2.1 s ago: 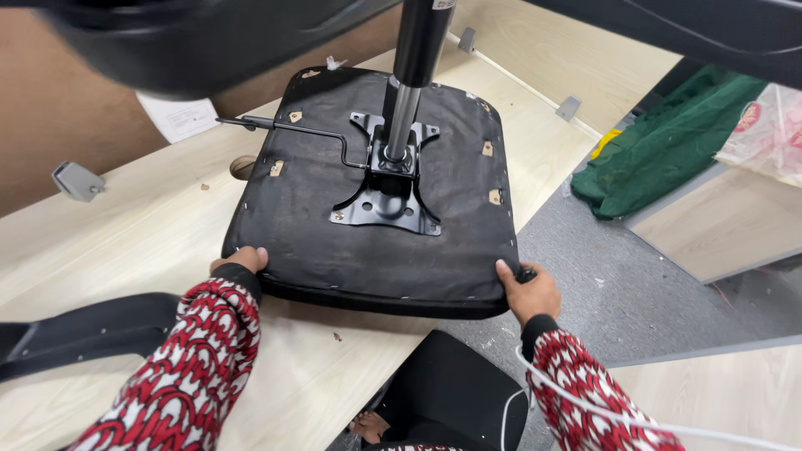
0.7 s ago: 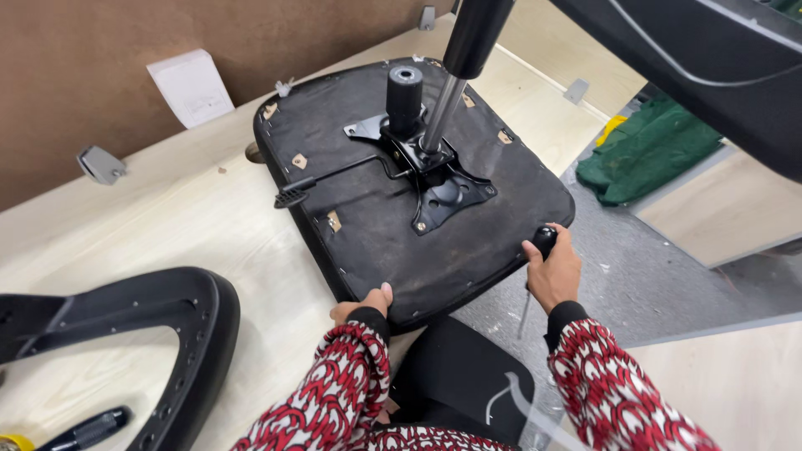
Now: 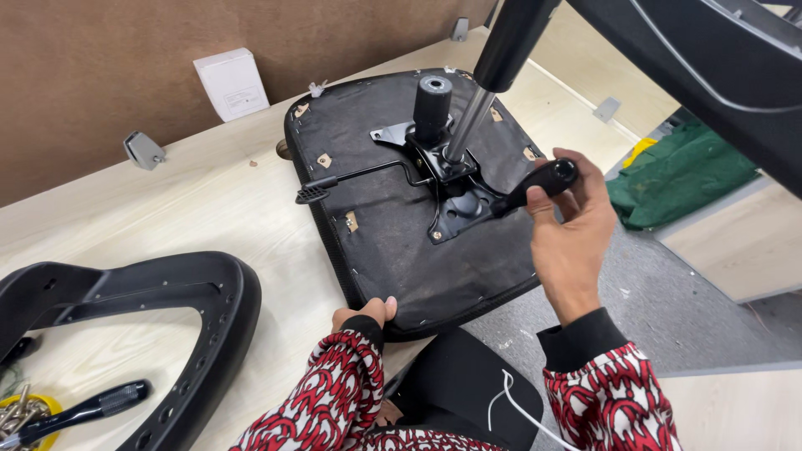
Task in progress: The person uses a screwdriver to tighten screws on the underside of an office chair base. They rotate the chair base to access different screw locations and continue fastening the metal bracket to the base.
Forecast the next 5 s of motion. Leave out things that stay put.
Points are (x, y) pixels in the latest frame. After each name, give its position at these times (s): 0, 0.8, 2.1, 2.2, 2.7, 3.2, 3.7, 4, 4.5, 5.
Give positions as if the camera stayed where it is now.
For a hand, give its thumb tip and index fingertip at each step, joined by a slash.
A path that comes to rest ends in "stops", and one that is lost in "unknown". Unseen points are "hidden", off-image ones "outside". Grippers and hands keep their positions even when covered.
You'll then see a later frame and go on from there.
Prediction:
black-handled screwdriver: (524, 193) (489, 190) (488, 201) (491, 201) (487, 206) (485, 202) (504, 179) (586, 135) (620, 147) (642, 135)
black five-star chair base: (670, 56) (665, 53) (665, 53) (665, 53) (665, 53) (665, 53) (665, 53) outside outside outside
left hand: (392, 301)/(357, 314) (417, 255)/(411, 243) (415, 256)/(417, 232) (416, 258)/(421, 228) (411, 280)/(432, 235) (415, 284)/(432, 235) (449, 149)/(453, 137) (584, 36)/(562, 6) (667, 31)/outside (701, 24)/outside
right hand: (530, 189)/(557, 156) (502, 194)/(498, 155) (486, 200)/(514, 159) (485, 204)/(511, 162) (496, 210)/(513, 165) (483, 202)/(505, 166) (503, 180)/(520, 128) (566, 158)/(602, 77) (606, 146)/(663, 80) (622, 141)/(692, 75)

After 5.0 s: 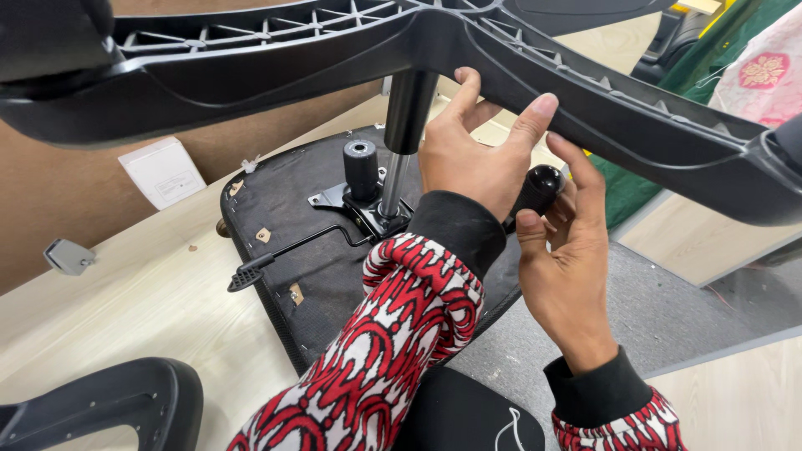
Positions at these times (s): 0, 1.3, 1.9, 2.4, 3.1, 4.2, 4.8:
black-handled screwdriver: (531, 198) (438, 256) (433, 252) (431, 251) (434, 255) (425, 251) (415, 245)
black five-star chair base: (439, 25) (594, 132) stops
left hand: (554, 100)/(469, 68) (387, 301)/(383, 293) (384, 302)/(388, 294) (396, 305)/(390, 295) stops
right hand: (513, 207)/(560, 141) (438, 255)/(449, 222) (429, 252)/(437, 215) (420, 250)/(433, 211) (425, 252)/(439, 211) (414, 245)/(417, 213) (406, 236)/(403, 208)

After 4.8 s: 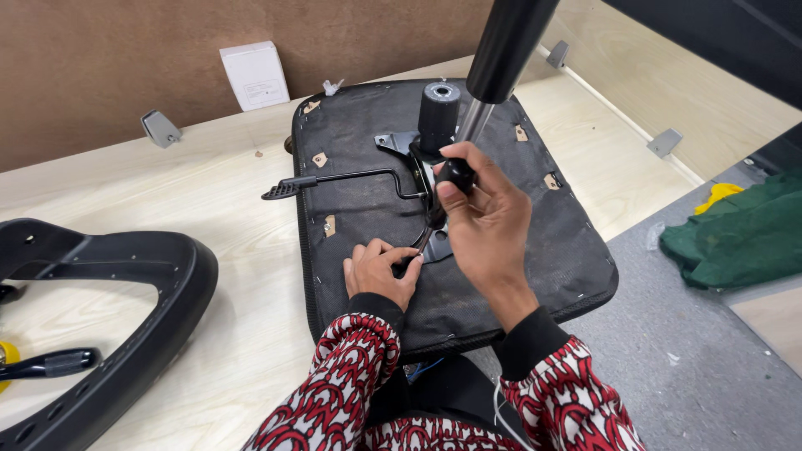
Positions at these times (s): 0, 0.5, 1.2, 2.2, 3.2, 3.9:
right hand: (437, 181)/(444, 148) (423, 176)/(419, 155) (444, 187)/(447, 151) (426, 196)/(432, 164) (447, 127)/(452, 179) (493, 114)/(469, 139)

